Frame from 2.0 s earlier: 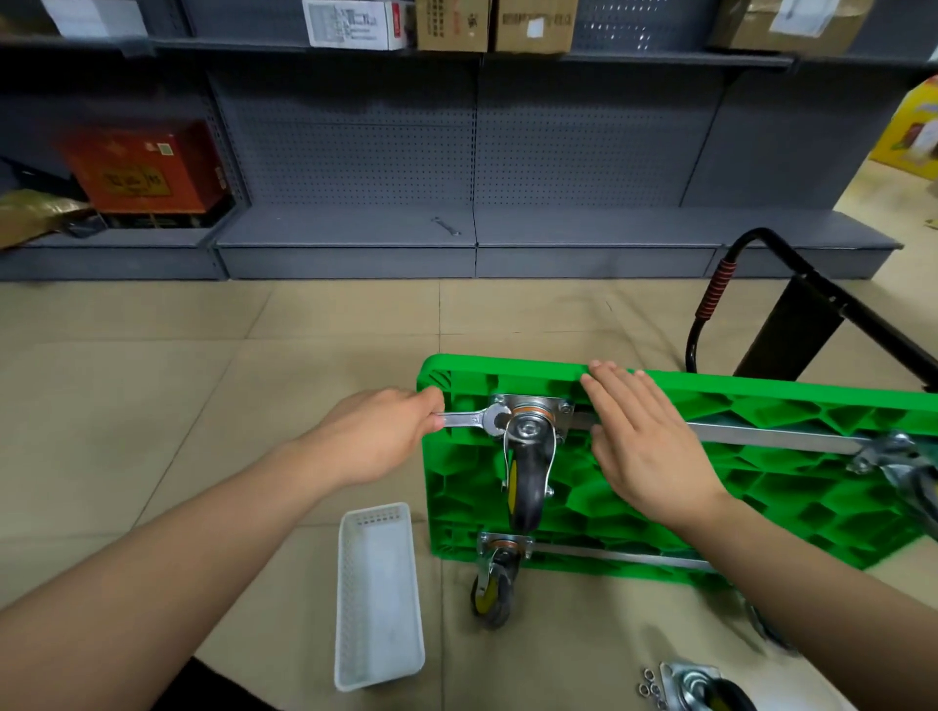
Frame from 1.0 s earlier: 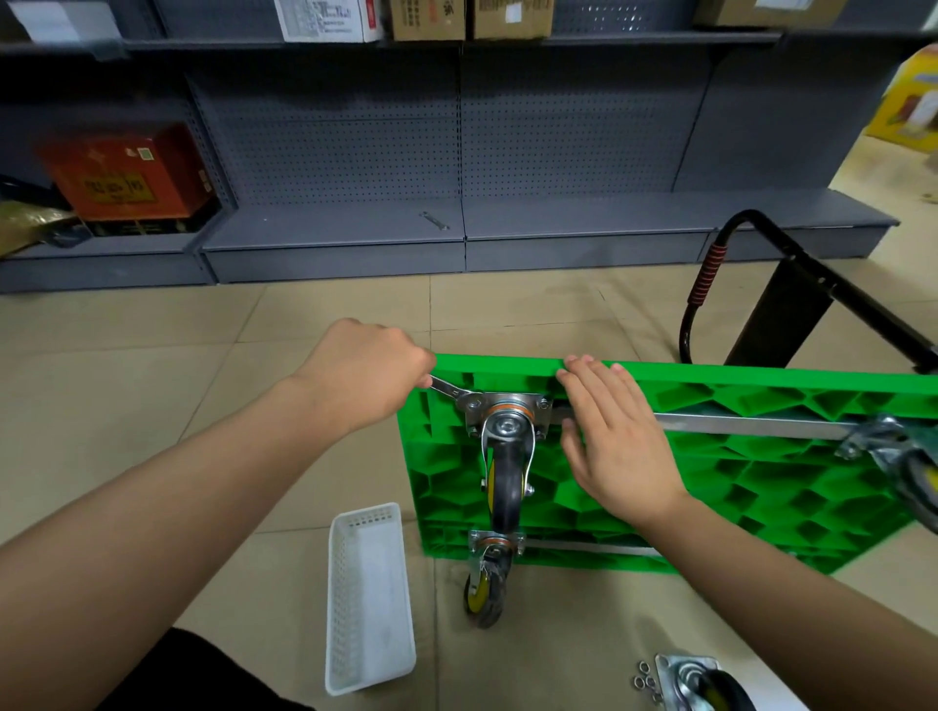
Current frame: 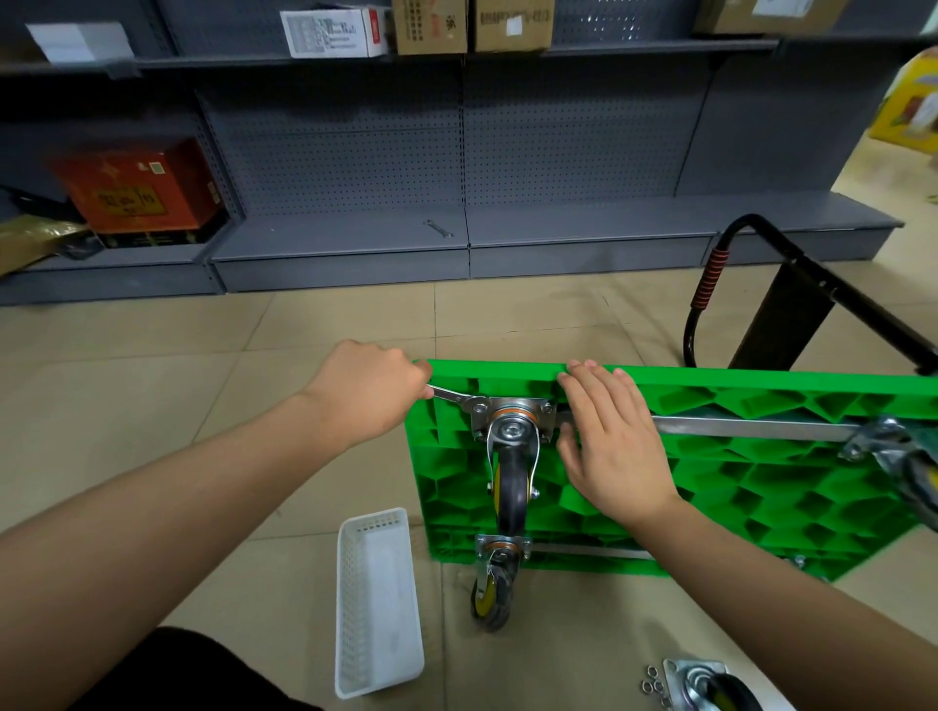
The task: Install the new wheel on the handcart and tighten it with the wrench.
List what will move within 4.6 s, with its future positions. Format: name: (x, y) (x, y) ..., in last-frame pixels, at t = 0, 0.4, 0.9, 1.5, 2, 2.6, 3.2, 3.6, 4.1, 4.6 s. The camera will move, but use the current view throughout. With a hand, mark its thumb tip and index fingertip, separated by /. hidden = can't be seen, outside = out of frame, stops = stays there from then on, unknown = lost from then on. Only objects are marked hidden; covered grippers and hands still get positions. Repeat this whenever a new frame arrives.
silver open-end wrench: (438, 393) (438, 400) (438, 427) (471, 450) (457, 432) (443, 419) (457, 390) (430, 403) (456, 433) (467, 437)
left hand: (436, 382)/(417, 372) (426, 392)/(420, 387) (421, 438)/(411, 452) (473, 453)/(478, 464) (447, 441)/(451, 459) (429, 424)/(414, 438) (391, 401)/(411, 394) (414, 409)/(407, 416) (441, 443)/(440, 461) (460, 447)/(456, 470)

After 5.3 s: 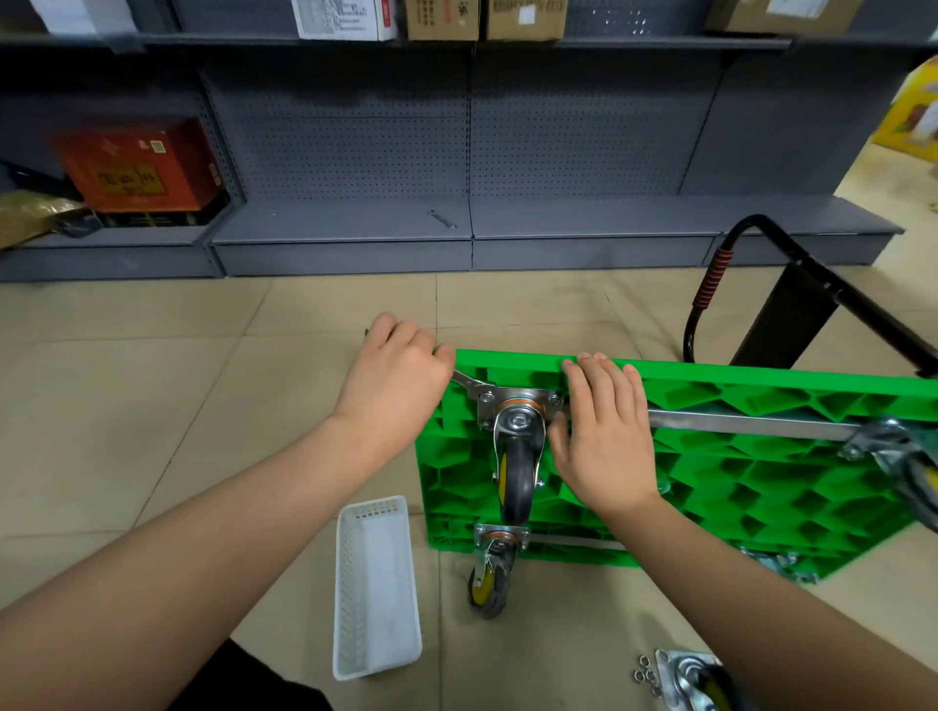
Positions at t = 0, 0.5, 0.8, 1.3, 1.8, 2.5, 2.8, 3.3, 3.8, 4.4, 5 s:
silver open-end wrench: (459, 377) (450, 415) (463, 432) (472, 432) (458, 414) (445, 390) (447, 391) (442, 373) (451, 420) (468, 440) (461, 426)
left hand: (410, 387)/(414, 376) (433, 426)/(431, 439) (448, 447)/(443, 459) (467, 440)/(464, 463) (445, 422)/(439, 449) (410, 406)/(411, 397) (408, 411)/(411, 402) (422, 372)/(407, 376) (438, 430)/(423, 454) (468, 443)/(469, 473) (453, 434)/(446, 459)

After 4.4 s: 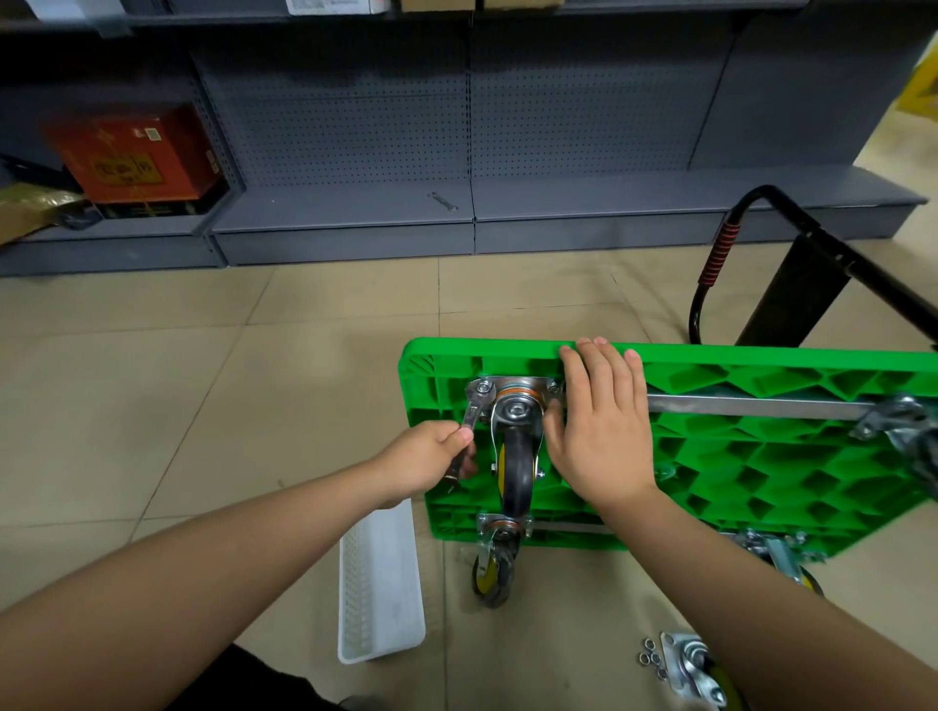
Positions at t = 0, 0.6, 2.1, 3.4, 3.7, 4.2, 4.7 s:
silver open-end wrench: (466, 427) (458, 413) (462, 419) (451, 410) (449, 415) (464, 430) (467, 422)
left hand: (466, 430)/(467, 461) (451, 421)/(444, 447) (455, 427)/(451, 459) (443, 420)/(427, 449) (444, 431)/(435, 453) (465, 439)/(472, 464) (469, 429)/(471, 457)

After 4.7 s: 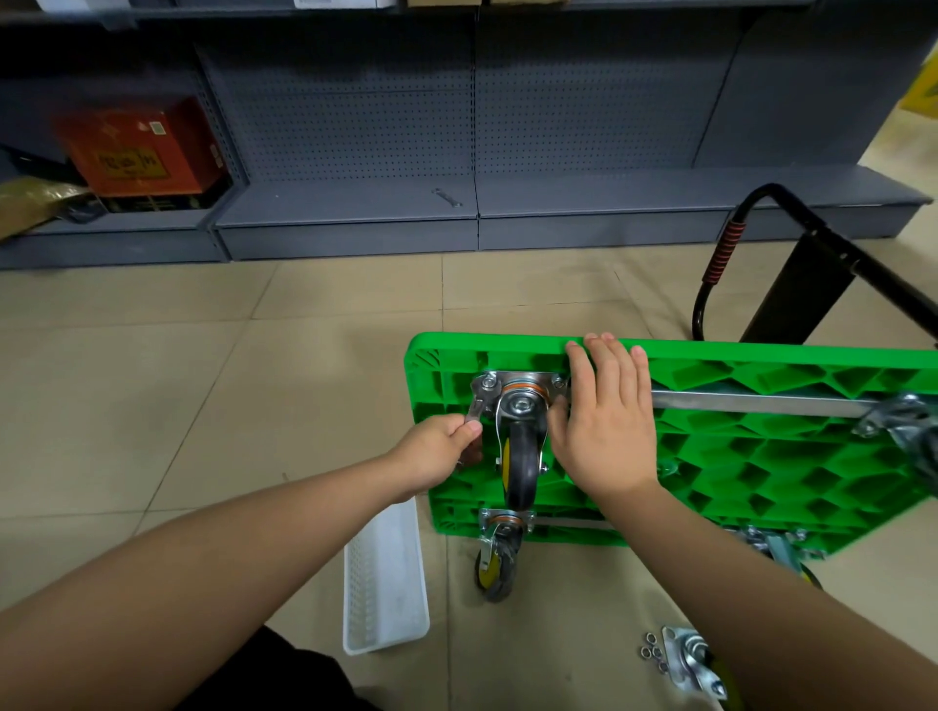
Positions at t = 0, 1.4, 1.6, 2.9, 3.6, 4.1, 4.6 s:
silver open-end wrench: (473, 416) (455, 399) (453, 402) (491, 445) (481, 440) (459, 428) (453, 406)
left hand: (475, 423)/(477, 451) (449, 408)/(432, 435) (448, 411)/(439, 436) (497, 452)/(509, 467) (485, 445)/(496, 463) (453, 436)/(438, 463) (435, 398)/(421, 399)

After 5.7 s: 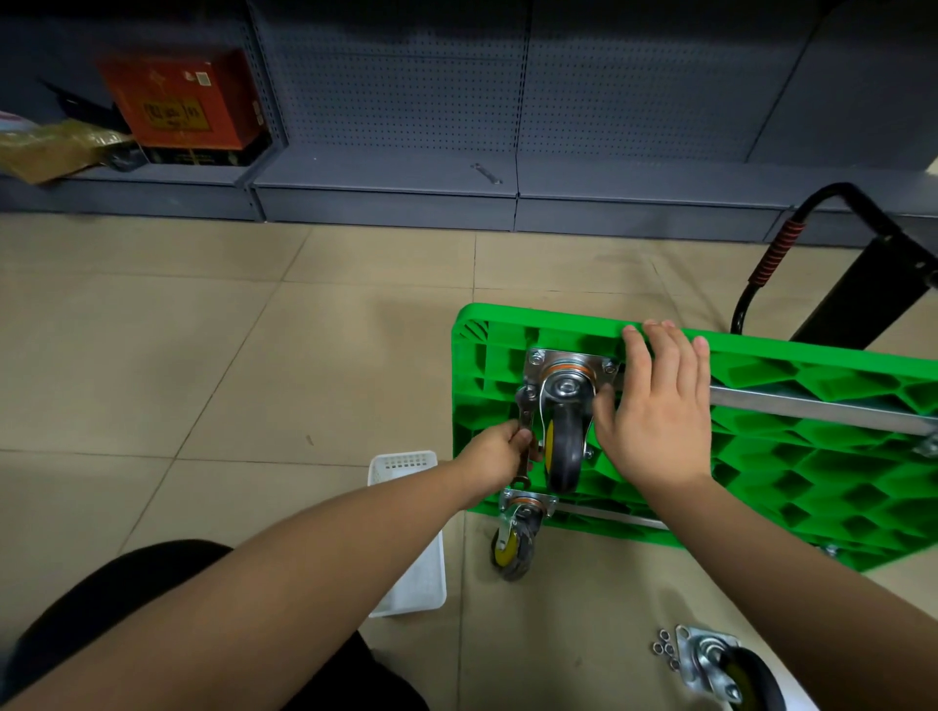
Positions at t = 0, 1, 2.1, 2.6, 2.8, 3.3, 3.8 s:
silver open-end wrench: (525, 425) (500, 407) (498, 412) (523, 428) (532, 418) (513, 412) (494, 395)
left hand: (526, 430)/(537, 442) (495, 412)/(488, 437) (490, 423)/(490, 441) (526, 432)/(538, 441) (537, 426)/(553, 427) (509, 421)/(508, 441) (473, 398)/(467, 404)

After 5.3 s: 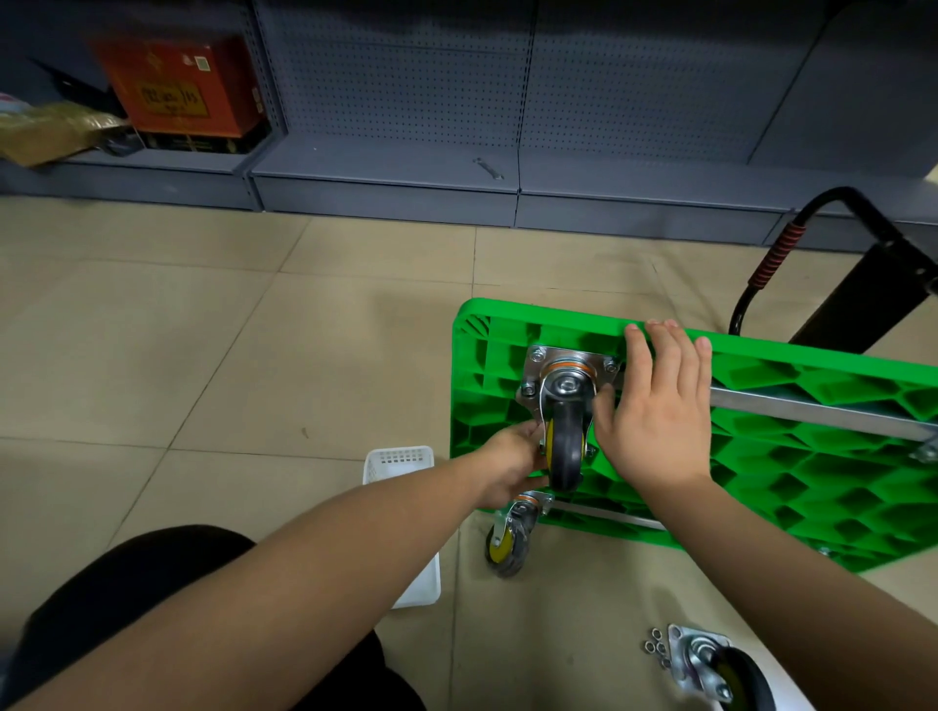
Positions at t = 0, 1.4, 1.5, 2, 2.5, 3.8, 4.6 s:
silver open-end wrench: (535, 418) (512, 414) (510, 407) (508, 420) (527, 424) (510, 402) (509, 399)
left hand: (541, 438)/(561, 439) (510, 417)/(508, 438) (504, 415)/(495, 435) (507, 427)/(513, 446) (529, 419)/(547, 427) (513, 402)/(496, 433) (511, 407)/(496, 427)

